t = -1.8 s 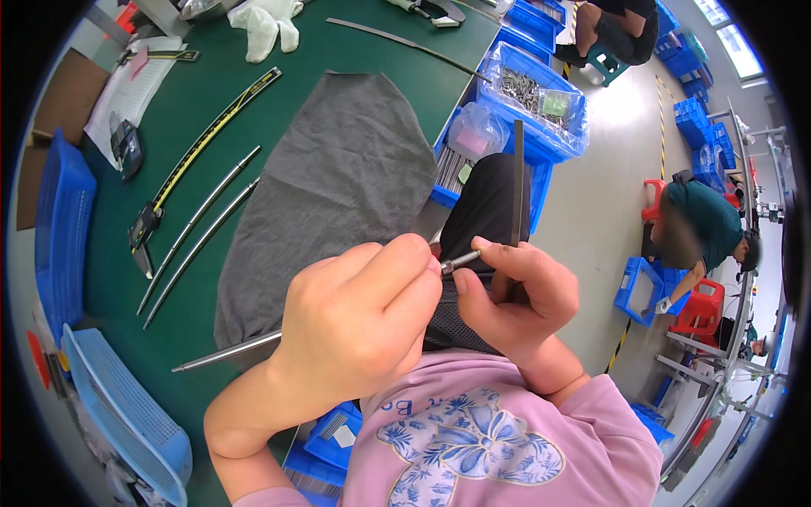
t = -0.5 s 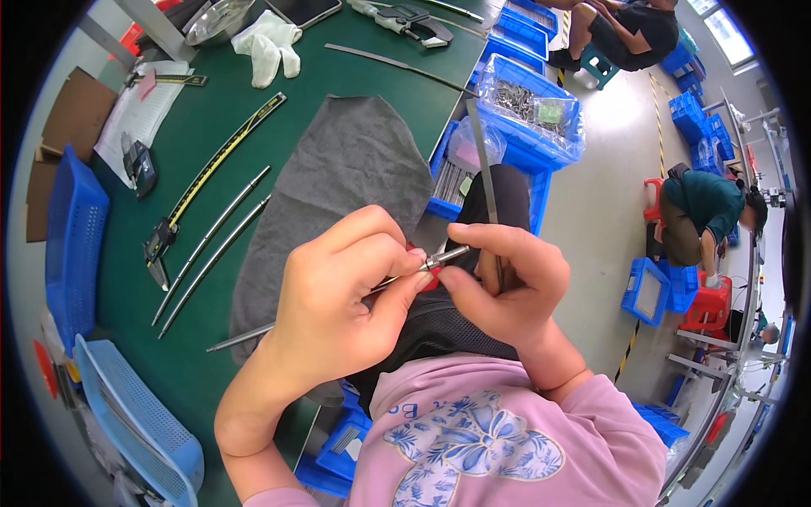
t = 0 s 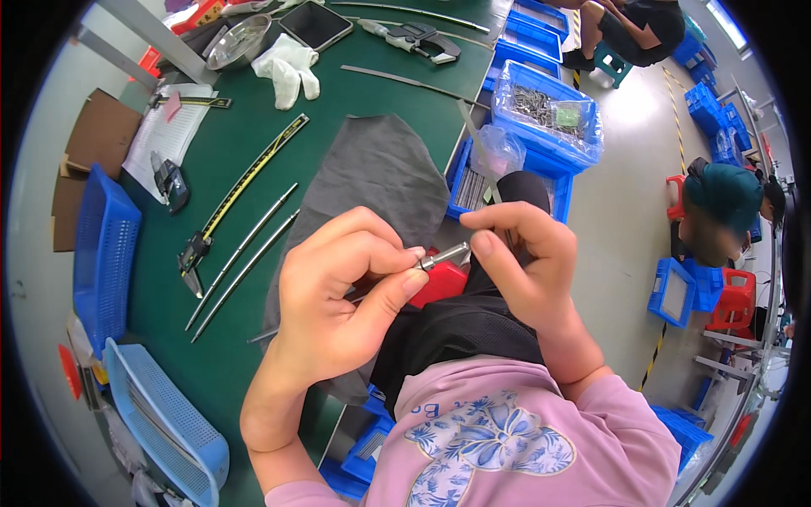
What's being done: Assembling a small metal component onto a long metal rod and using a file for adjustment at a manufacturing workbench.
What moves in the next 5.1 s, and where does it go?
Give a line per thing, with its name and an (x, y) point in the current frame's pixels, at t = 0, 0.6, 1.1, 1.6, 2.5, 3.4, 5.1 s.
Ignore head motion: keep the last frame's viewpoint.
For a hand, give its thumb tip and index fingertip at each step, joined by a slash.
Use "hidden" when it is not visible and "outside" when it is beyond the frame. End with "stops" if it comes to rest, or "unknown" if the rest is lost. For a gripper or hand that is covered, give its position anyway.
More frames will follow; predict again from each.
long steel rod with collar fitting: (370, 288) (312, 312) (295, 311) (295, 320) (364, 277) (366, 277) (372, 273)
flat metal hand file: (492, 184) (432, 154) (407, 149) (407, 152) (462, 180) (442, 234) (438, 233)
left hand: (421, 272)/(407, 266) (370, 260)/(364, 281) (347, 252)/(343, 270) (352, 264)/(347, 276) (419, 242)/(416, 233) (415, 239)/(416, 227) (419, 237)/(419, 234)
right hand: (475, 232)/(470, 225) (410, 257)/(421, 247) (383, 248)/(399, 236) (395, 252)/(405, 243) (443, 217)/(447, 218) (463, 265)/(450, 233) (464, 269)/(441, 236)

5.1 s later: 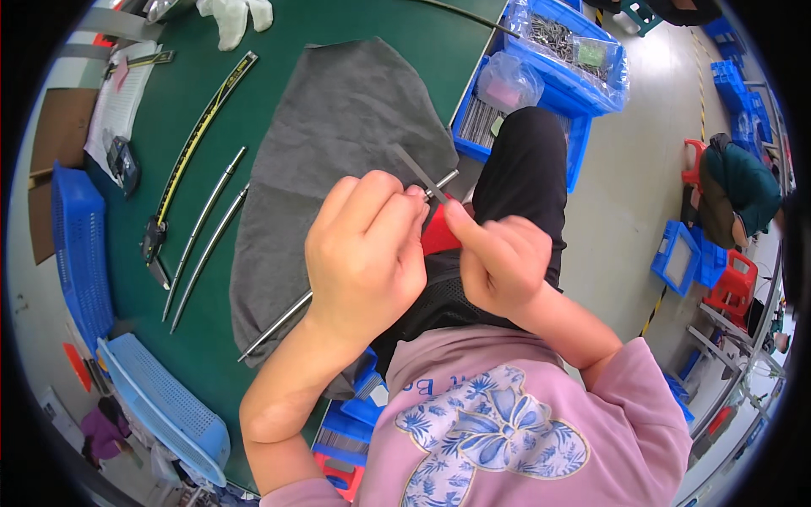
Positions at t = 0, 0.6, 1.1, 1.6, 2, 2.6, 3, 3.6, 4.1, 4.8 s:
flat metal hand file: (440, 195) (456, 218) (428, 191) (436, 198) (428, 183) (435, 191) (465, 234) (450, 219) (418, 183) (420, 190)
right hand: (470, 239)/(444, 204) (475, 246)/(452, 213) (453, 233)/(433, 203) (461, 230)/(445, 207) (463, 228)/(436, 197) (478, 241)/(447, 206) (497, 262)/(469, 229) (476, 242)/(453, 218) (460, 226)/(436, 197) (460, 235)/(440, 204)

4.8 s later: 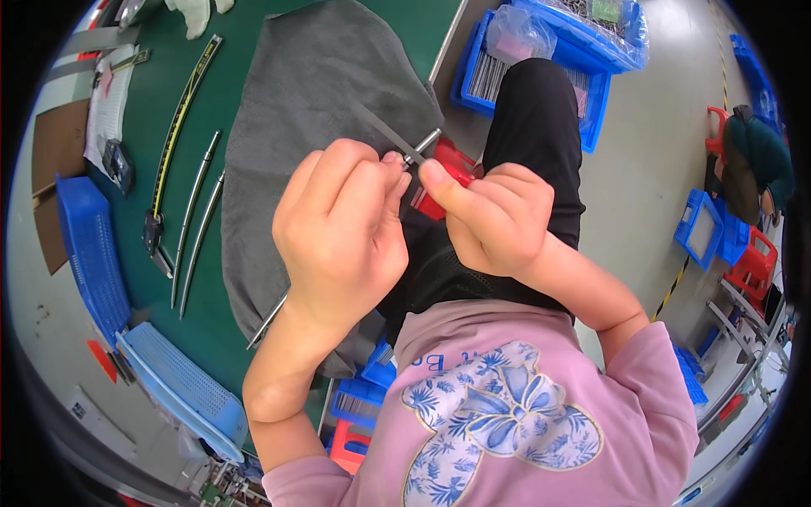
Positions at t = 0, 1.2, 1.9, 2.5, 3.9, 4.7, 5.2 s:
flat metal hand file: (414, 155) (475, 209) (463, 207) (460, 210) (466, 186) (459, 172) (433, 148)
left hand: (395, 176)/(390, 180) (398, 178)/(393, 181) (402, 180)/(397, 180) (400, 181)/(393, 186) (410, 174)/(403, 184) stops
right hand: (463, 201)/(434, 170) (499, 232)/(481, 208) (498, 245)/(463, 203) (498, 248)/(458, 205) (481, 210)/(451, 181) (510, 225)/(459, 183) (471, 195)/(436, 169)

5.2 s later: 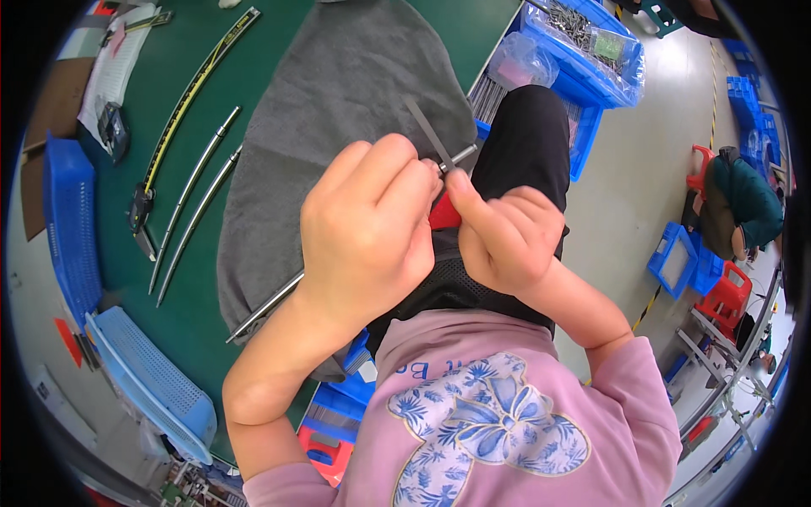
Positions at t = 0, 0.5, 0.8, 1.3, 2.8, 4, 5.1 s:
long steel rod with collar fitting: (352, 233) (352, 233) (353, 232) (354, 233) (353, 233) (292, 228) (337, 223)
flat metal hand file: (446, 160) (443, 176) (430, 162) (448, 189) (486, 207) (422, 155) (471, 142)
left hand: (425, 179)/(422, 188) (420, 190)/(420, 187) (416, 186)/(416, 185) (417, 185)/(417, 184) (412, 191)/(411, 189) (156, 280)/(164, 262) (420, 198)/(419, 188)
right hand: (474, 209)/(451, 180) (458, 198)/(447, 184) (458, 195)/(444, 180) (464, 204)/(452, 188) (492, 242)/(489, 209) (428, 195)/(426, 193) (484, 172)/(477, 177)

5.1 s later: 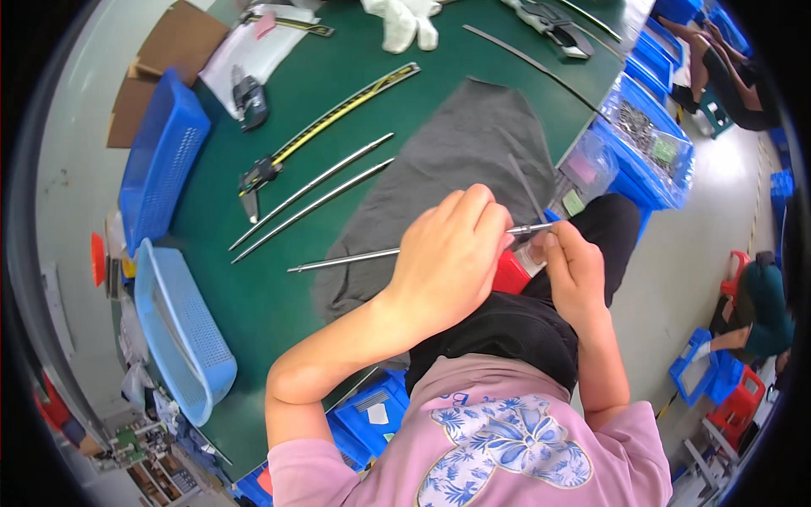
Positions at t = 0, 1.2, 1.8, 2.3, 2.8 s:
flat metal hand file: (537, 209) (522, 232) (522, 241) (527, 251) (514, 218)
right hand: (543, 234)/(537, 239) (535, 279)/(530, 236) (525, 283)/(520, 235) (532, 294)/(524, 243) (526, 285)/(519, 235)

